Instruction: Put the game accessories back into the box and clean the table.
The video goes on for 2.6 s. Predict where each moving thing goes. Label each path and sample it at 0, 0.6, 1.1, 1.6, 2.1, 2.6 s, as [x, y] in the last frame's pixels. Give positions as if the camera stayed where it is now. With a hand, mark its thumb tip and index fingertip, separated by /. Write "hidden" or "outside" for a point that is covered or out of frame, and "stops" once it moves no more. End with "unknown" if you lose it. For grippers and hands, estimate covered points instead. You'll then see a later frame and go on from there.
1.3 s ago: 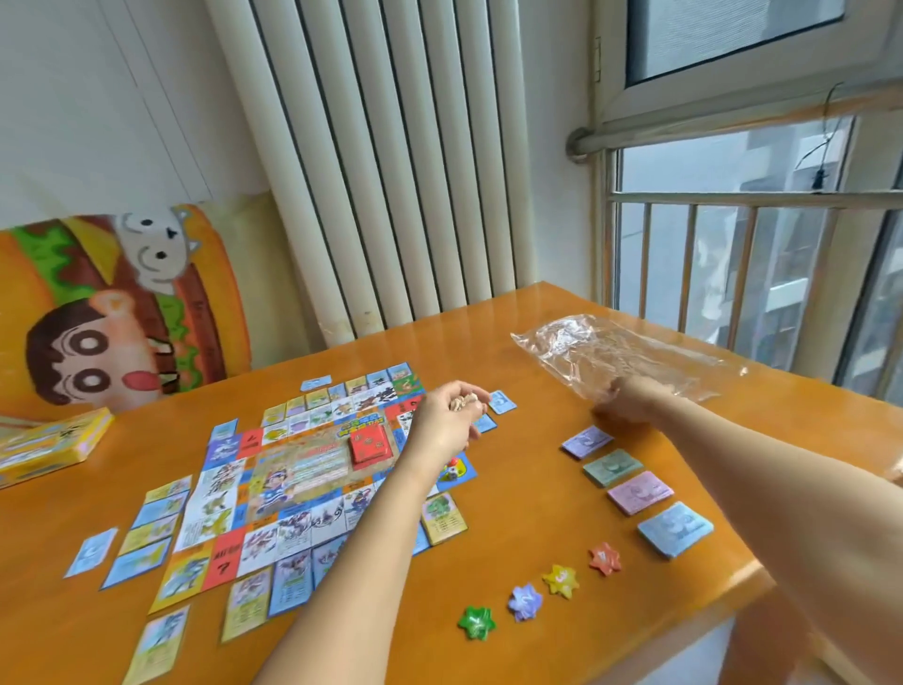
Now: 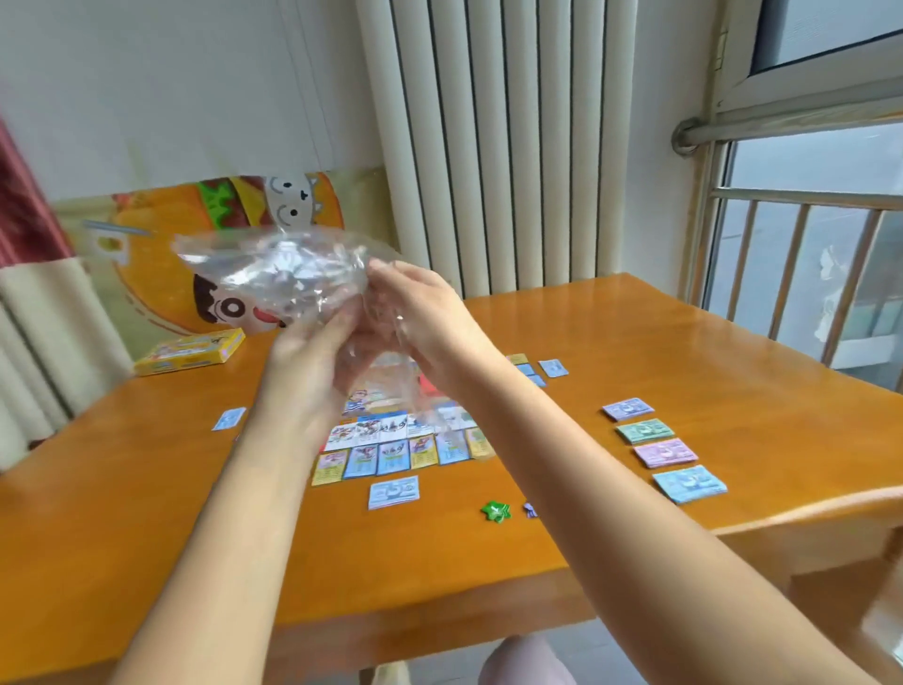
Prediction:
clear plastic bag: [322, 299] outside outside outside outside outside
left hand: [365, 298]/[386, 296] outside outside outside outside outside
right hand: [363, 274]/[362, 296] outside outside outside outside outside

